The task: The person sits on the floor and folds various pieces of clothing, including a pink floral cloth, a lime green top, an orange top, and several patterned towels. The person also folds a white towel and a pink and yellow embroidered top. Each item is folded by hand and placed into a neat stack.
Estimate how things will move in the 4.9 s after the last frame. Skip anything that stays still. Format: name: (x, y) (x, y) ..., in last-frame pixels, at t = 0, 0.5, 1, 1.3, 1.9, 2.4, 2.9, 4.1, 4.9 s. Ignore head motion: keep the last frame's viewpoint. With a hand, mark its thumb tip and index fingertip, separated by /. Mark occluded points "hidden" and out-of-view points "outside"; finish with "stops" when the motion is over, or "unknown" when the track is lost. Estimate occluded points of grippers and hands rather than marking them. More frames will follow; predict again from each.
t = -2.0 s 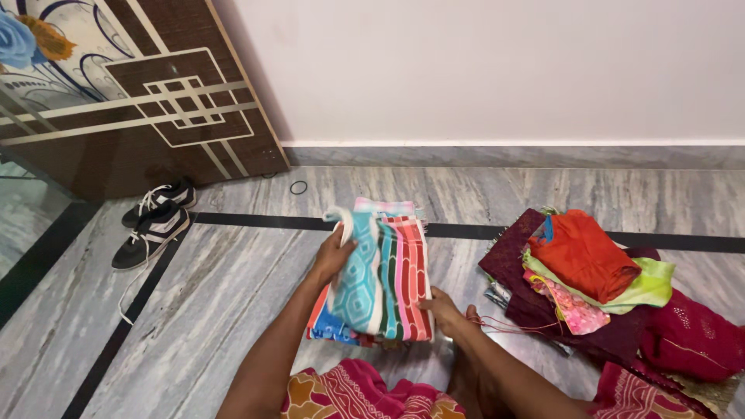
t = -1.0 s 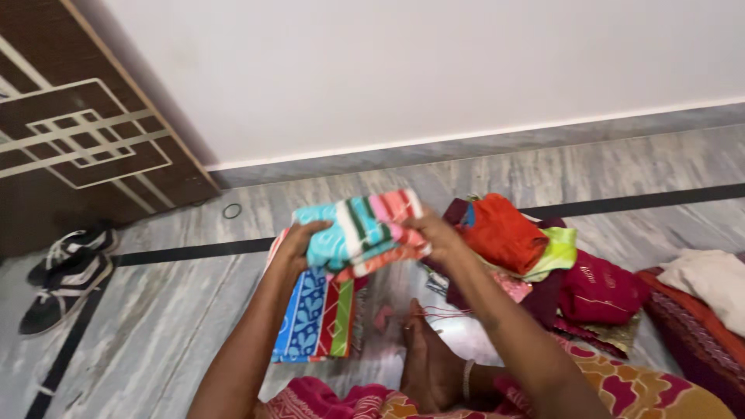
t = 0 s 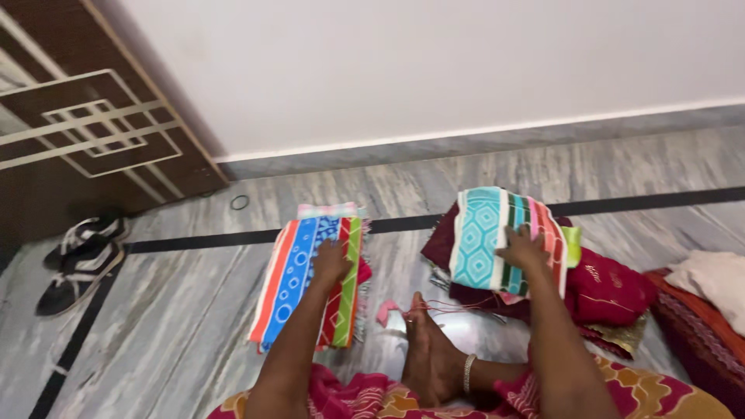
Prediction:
teal and coral patterned towel: (508, 242) (499, 260) stops
blue, red and green striped towel: (305, 279) (307, 285) (302, 288) (313, 284) (337, 287) (339, 288) (388, 276) (402, 278) (522, 236)
left hand: (351, 263)/(344, 241) (287, 282)/(258, 293) (290, 284)/(281, 281) (373, 260)/(374, 233) (295, 295)/(270, 293) (301, 265)/(300, 259) (366, 248)/(372, 241) (377, 261)/(352, 240) (486, 247)/(468, 214)
right hand: (493, 251)/(506, 224) (436, 237)/(437, 221) (362, 308)/(356, 292) (392, 247)/(377, 252) (402, 270)/(405, 256) (401, 265)/(399, 247) (431, 212)/(426, 206) (421, 277)/(414, 265) (547, 266)/(565, 225)

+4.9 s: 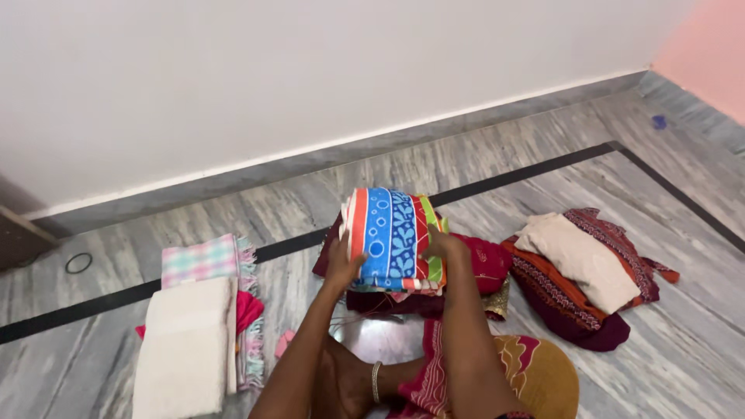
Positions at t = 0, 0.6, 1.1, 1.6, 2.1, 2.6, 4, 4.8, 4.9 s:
blue, red and green striped towel: (392, 240) (354, 250) stops
beige cloth: (579, 258) (560, 250) (540, 236) (440, 296) (333, 360) stops
white towel: (186, 347) (186, 347) (186, 347) (186, 347) (186, 347) (180, 337) (262, 271) (226, 275) (223, 278)
left hand: (367, 256)/(345, 229) (234, 279)/(230, 273) (154, 334)/(146, 329) (184, 334)/(176, 326) (188, 335)/(177, 329) (183, 352)/(146, 361) (244, 251)/(260, 250) (145, 281)/(165, 269) (139, 283)/(158, 272)
right hand: (420, 261)/(428, 221) (506, 158)/(525, 134) (524, 128)/(532, 102) unknown

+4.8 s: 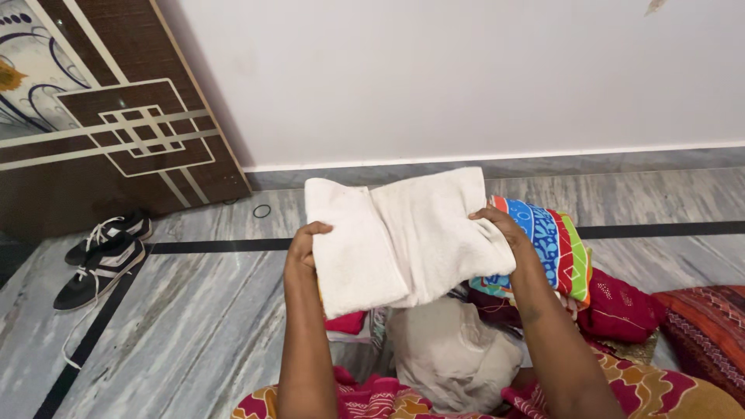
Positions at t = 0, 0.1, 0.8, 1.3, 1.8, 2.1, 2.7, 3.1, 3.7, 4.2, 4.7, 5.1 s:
white towel: (402, 239) (398, 241) (397, 246) (500, 208) (563, 220) (545, 232) (552, 241) stops
pink and yellow embroidered top: (346, 322) (346, 322) (346, 322) (346, 322) (346, 322) (346, 322) (345, 288) (352, 266) (423, 229) (420, 250) (423, 261) (467, 234)
left hand: (329, 229)/(340, 224) (324, 229)/(335, 225) (362, 218)/(379, 213) (411, 178)/(435, 178) (493, 234)/(479, 220) (381, 270)/(374, 252) (332, 302)/(309, 293) (338, 266)/(335, 254) (400, 220)/(402, 192) (422, 234)/(421, 210) (415, 224)/(417, 211) (429, 230)/(407, 221)
right hand: (473, 216)/(464, 216) (474, 216)/(464, 218) (412, 217)/(411, 197) (485, 202)/(490, 175) (527, 240)/(538, 217) (517, 245)/(524, 222) (489, 243)/(486, 225) (466, 245)/(464, 227) (458, 195)/(455, 174) (459, 195)/(456, 185) (468, 186)/(466, 180) (523, 168)/(528, 165)

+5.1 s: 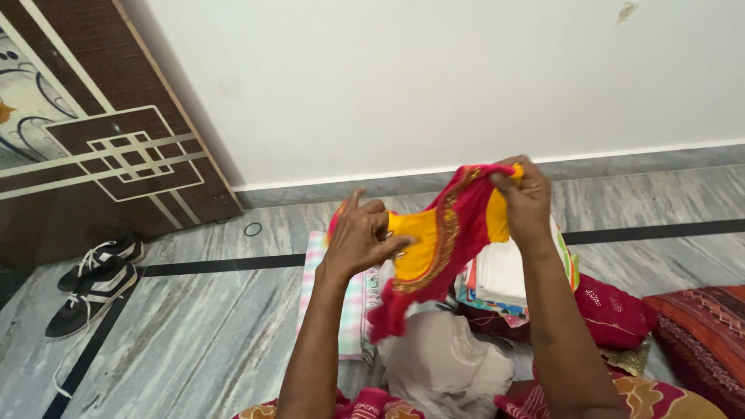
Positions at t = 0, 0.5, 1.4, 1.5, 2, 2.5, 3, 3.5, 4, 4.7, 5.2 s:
pink and yellow embroidered top: (440, 244) (439, 235) (399, 237) (395, 240) (402, 287) (432, 268) (433, 273) (434, 279) (384, 254) (364, 280) (408, 298)
left hand: (402, 241)/(380, 234) (347, 214)/(340, 200) (297, 190)/(293, 191) (295, 191)/(292, 184) (315, 197)/(324, 190) (428, 238)/(437, 218) (438, 243)/(444, 222) (419, 224)/(421, 208) (369, 191)/(365, 189) (350, 195)/(347, 195) (411, 268)/(412, 230)
right hand: (492, 176)/(496, 173) (524, 161)/(529, 166) (496, 168)/(504, 175) (494, 169)/(506, 178) (473, 186)/(475, 186) (436, 208)/(428, 196) (435, 209)/(426, 201) (432, 221)/(421, 219) (429, 208)/(412, 195) (378, 320)/(373, 311) (412, 274)/(394, 251)

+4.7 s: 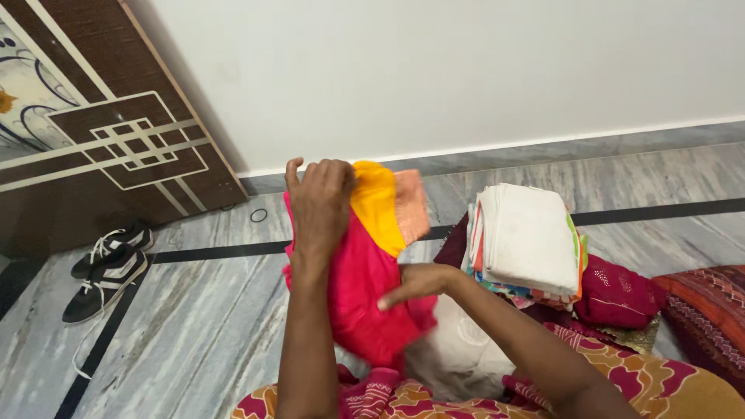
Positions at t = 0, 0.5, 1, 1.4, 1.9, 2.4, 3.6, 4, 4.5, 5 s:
pink and yellow embroidered top: (367, 268) (410, 284) (435, 254) (420, 273) (461, 258) (529, 220) (537, 216) stops
pastel checked fringed towel: (362, 288) (362, 288) (362, 288) (362, 288) (362, 288) (362, 288) (345, 276) (355, 238) (392, 253) (428, 209)
left hand: (351, 183)/(348, 183) (415, 255)/(416, 217) (418, 249)/(414, 214) (408, 250)/(415, 224) (437, 230)/(432, 199) (437, 251)/(437, 235) (334, 313)/(322, 316) (353, 220)/(349, 215) (410, 215)/(410, 201) (422, 208)/(423, 181)
right hand: (384, 307)/(379, 299) (416, 261)/(398, 239) (434, 209)/(425, 204) (432, 201)/(434, 168) (463, 219)/(452, 186) (508, 237)/(492, 225) (474, 225)/(472, 209) (399, 256)/(395, 221) (428, 204)/(418, 213) (458, 181)/(435, 182)

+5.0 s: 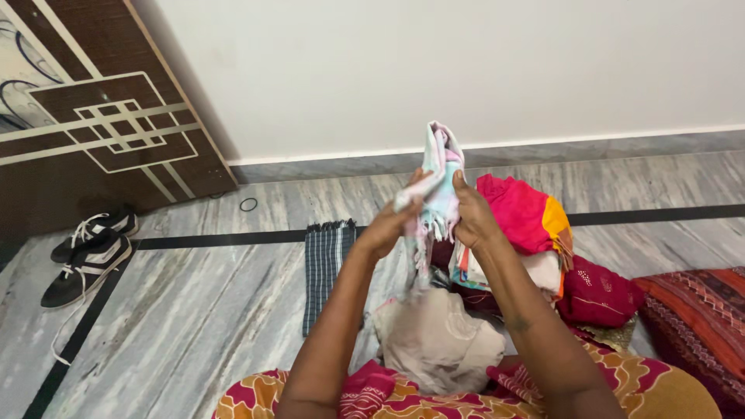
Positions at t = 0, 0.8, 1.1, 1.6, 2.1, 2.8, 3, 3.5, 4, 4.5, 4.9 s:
pastel checked fringed towel: (433, 198) (410, 229) (415, 243) (417, 242) (431, 263) (272, 201) (252, 267) (233, 314) stops
dark checked cloth: (327, 274) (327, 274) (327, 274) (327, 274) (327, 274) (327, 274) (327, 274) (327, 274) (337, 250) (465, 195) (429, 238)
left hand: (421, 199)/(423, 172) (296, 170)/(320, 166) (265, 190)/(281, 191) (388, 200)/(392, 177) (429, 225)/(440, 162) (238, 200)/(245, 193) (242, 321)/(248, 305) (317, 261)/(311, 252) (343, 299)/(321, 281) (376, 195)/(377, 181) (382, 181)/(386, 169)
right hand: (457, 174)/(433, 174) (499, 187)/(495, 183) (527, 204)/(516, 197) (444, 188)/(440, 171) (441, 193)/(433, 173) (439, 213)/(427, 200) (431, 225)/(420, 218) (426, 238)/(415, 233) (431, 228)/(420, 223) (425, 234)/(417, 180) (419, 231)/(402, 186)

